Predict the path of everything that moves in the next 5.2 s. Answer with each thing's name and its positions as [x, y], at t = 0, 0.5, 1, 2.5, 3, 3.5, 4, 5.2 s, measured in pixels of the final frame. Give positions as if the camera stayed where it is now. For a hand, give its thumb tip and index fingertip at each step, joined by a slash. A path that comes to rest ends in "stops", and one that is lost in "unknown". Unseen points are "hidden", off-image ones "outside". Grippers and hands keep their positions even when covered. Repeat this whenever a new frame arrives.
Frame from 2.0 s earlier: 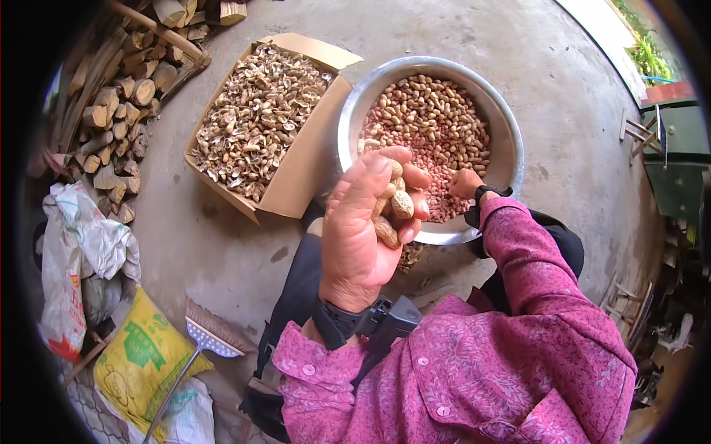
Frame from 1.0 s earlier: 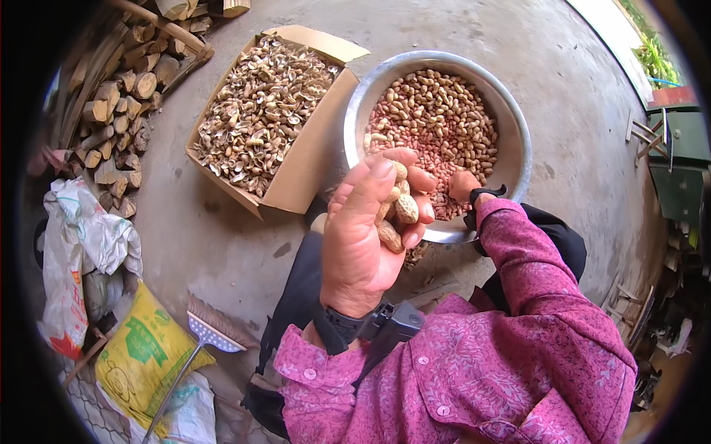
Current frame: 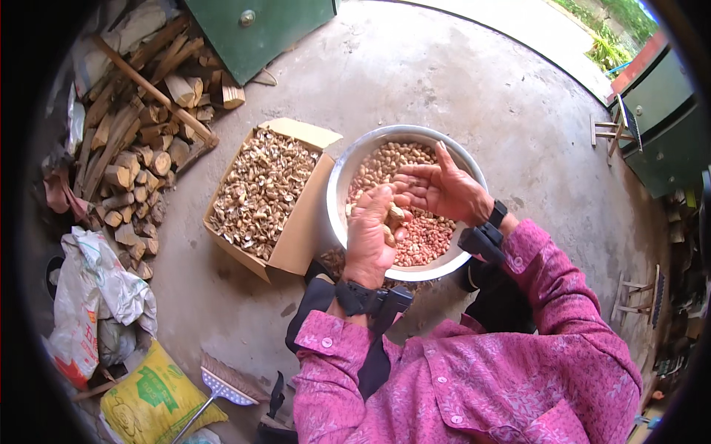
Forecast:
handful of peanuts in shells: [392, 222] [427, 213] [441, 211] [410, 211] [424, 209] [433, 211] [423, 209] hidden
single peanut pod: hidden hidden hidden hidden hidden [446, 175] [434, 187] [431, 204]
left hand: [382, 189]/[391, 186] [426, 184]/[426, 185] [437, 183]/[442, 183] [399, 181]/[410, 187] [413, 174]/[430, 183] [435, 186]/[437, 180] [422, 182]/[424, 181] [434, 207]/[432, 202]
right hand: [441, 144]/[401, 170] [448, 169]/[419, 176] [453, 186]/[446, 185] [443, 179]/[438, 170] [443, 195]/[439, 183] [452, 177]/[448, 173] [443, 186]/[440, 188] [443, 207]/[445, 211]

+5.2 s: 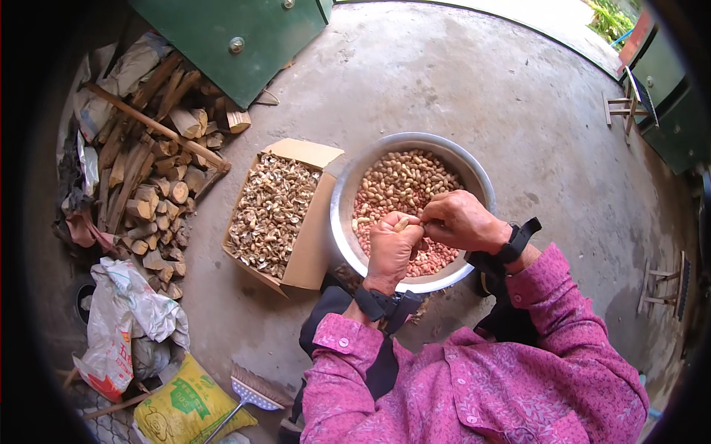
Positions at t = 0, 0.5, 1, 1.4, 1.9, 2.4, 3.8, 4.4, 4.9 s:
handful of peanuts in shells: hidden [416, 234] [407, 231] [408, 234] [407, 233] [407, 235] [411, 245] stops
single peanut pod: [418, 222] [418, 212] [415, 209] [413, 206] [414, 206] [413, 208] [419, 208] [415, 212] [416, 215]
left hand: [421, 225]/[419, 220] [414, 212]/[409, 208] [406, 211]/[403, 202] [405, 206]/[408, 205] [406, 203]/[405, 203] [408, 208]/[404, 205] [411, 215]/[419, 211] [412, 222]/[415, 211] [415, 223]/[415, 217]
right hand: [429, 225]/[434, 227] [424, 212]/[429, 215] [435, 187]/[425, 187] [422, 202]/[416, 204] [422, 201]/[416, 199] [423, 205]/[417, 206] [427, 202]/[419, 202] [424, 208]/[416, 207] [424, 214]/[420, 212]

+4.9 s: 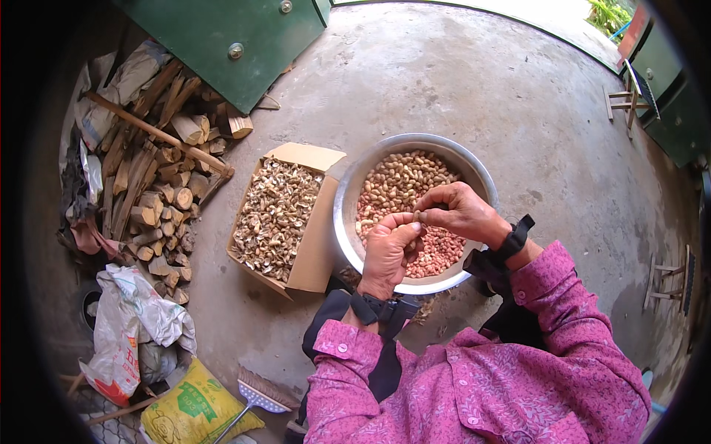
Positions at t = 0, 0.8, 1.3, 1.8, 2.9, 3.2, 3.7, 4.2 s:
handful of peanuts in shells: [409, 249] [420, 248] [422, 238] [424, 232] [419, 231] [420, 234] [414, 233] [409, 236]
single peanut pod: [418, 216] [421, 220] [423, 210] [424, 202] [419, 201] [423, 201] [419, 205] [413, 207]
left hand: [417, 225]/[416, 218] [424, 223]/[423, 223] [421, 213]/[422, 212] [418, 205]/[421, 204] [416, 207]/[420, 206] [422, 211]/[422, 208] [411, 208]/[413, 205] [405, 212]/[404, 207]
right hand: [425, 215]/[421, 213] [431, 218]/[425, 215] [432, 205]/[425, 207] [438, 200]/[428, 201] [445, 199]/[440, 197] [442, 191]/[439, 191] [432, 199]/[421, 197] [427, 206]/[418, 204]

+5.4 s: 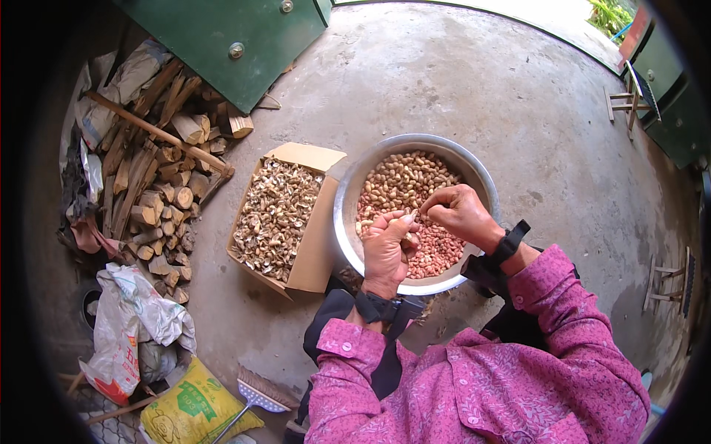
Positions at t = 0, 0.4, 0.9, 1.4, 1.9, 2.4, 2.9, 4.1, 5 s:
single peanut pod: hidden hidden hidden [403, 229] [413, 220] [409, 223] [411, 224] [413, 217] [405, 214]
left hand: [408, 218]/[402, 214] [403, 215]/[409, 212] [386, 210]/[406, 214] [387, 214]/[404, 218] [404, 227]/[405, 220] [402, 228]/[406, 224] [410, 231]/[413, 225] [405, 218]/[414, 220] [393, 215]/[413, 229]
right hand: [434, 210]/[426, 210] [415, 207]/[408, 216] [428, 194]/[420, 202] [414, 229]/[413, 227] [416, 218]/[417, 222] [408, 223]/[419, 235] [415, 222]/[424, 232] [420, 211]/[424, 224] [435, 186]/[428, 203]

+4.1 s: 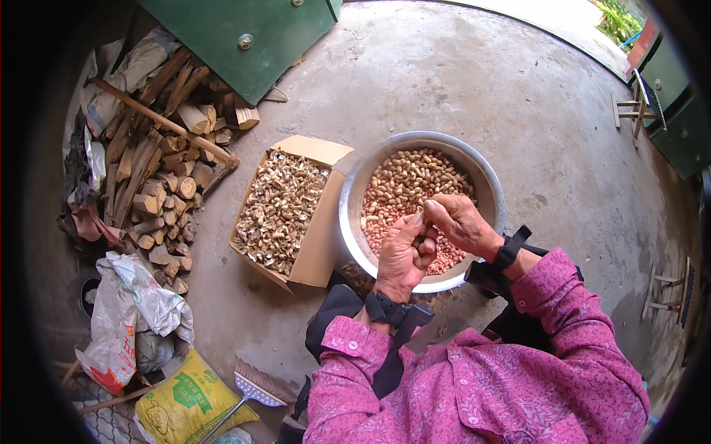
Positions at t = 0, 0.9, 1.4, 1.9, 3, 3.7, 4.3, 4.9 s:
right hand: [430, 208]/[433, 220] [445, 184]/[438, 200] [443, 188]/[446, 200] [443, 190]/[438, 199] [429, 228]/[439, 230] [429, 215]/[434, 231] [431, 207]/[437, 232] [431, 212]/[439, 235]

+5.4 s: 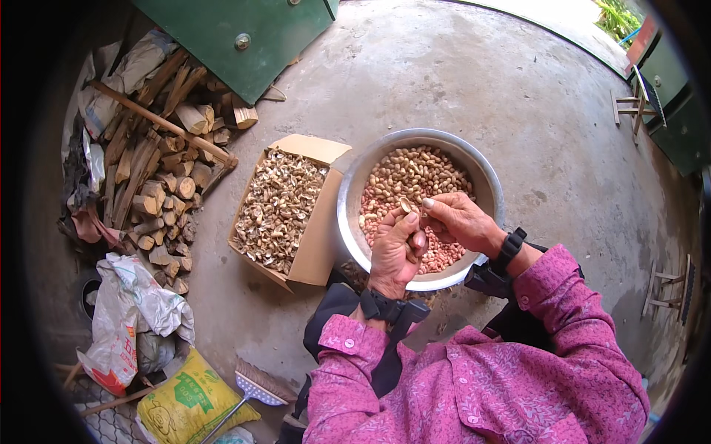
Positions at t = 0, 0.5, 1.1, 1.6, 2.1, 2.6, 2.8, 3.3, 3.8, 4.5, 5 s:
handful of peanuts in shells: [412, 245] [401, 246] [410, 295] hidden hidden hidden [369, 260] [408, 242] [411, 240] [411, 246] [410, 249]
single peanut pod: hidden hidden hidden hidden hidden hidden hidden hidden [408, 226] [412, 208] hidden
left hand: [413, 215]/[412, 211] [408, 219]/[399, 214] [421, 257]/[417, 255] [442, 258]/[439, 246] [406, 238]/[404, 239] [355, 243]/[363, 248] [356, 234]/[372, 237] [386, 207]/[416, 216] [388, 202]/[420, 210] [410, 217]/[412, 211] [409, 215]/[416, 217]
right hand: [430, 202]/[432, 226] [449, 188]/[442, 196] [445, 221]/[437, 237] [436, 246]/[436, 260] [436, 201]/[432, 209] [364, 203]/[367, 204] [380, 194]/[374, 195] [410, 209]/[401, 203] [418, 225]/[414, 222] [417, 202]/[415, 203] [410, 210]/[391, 216]

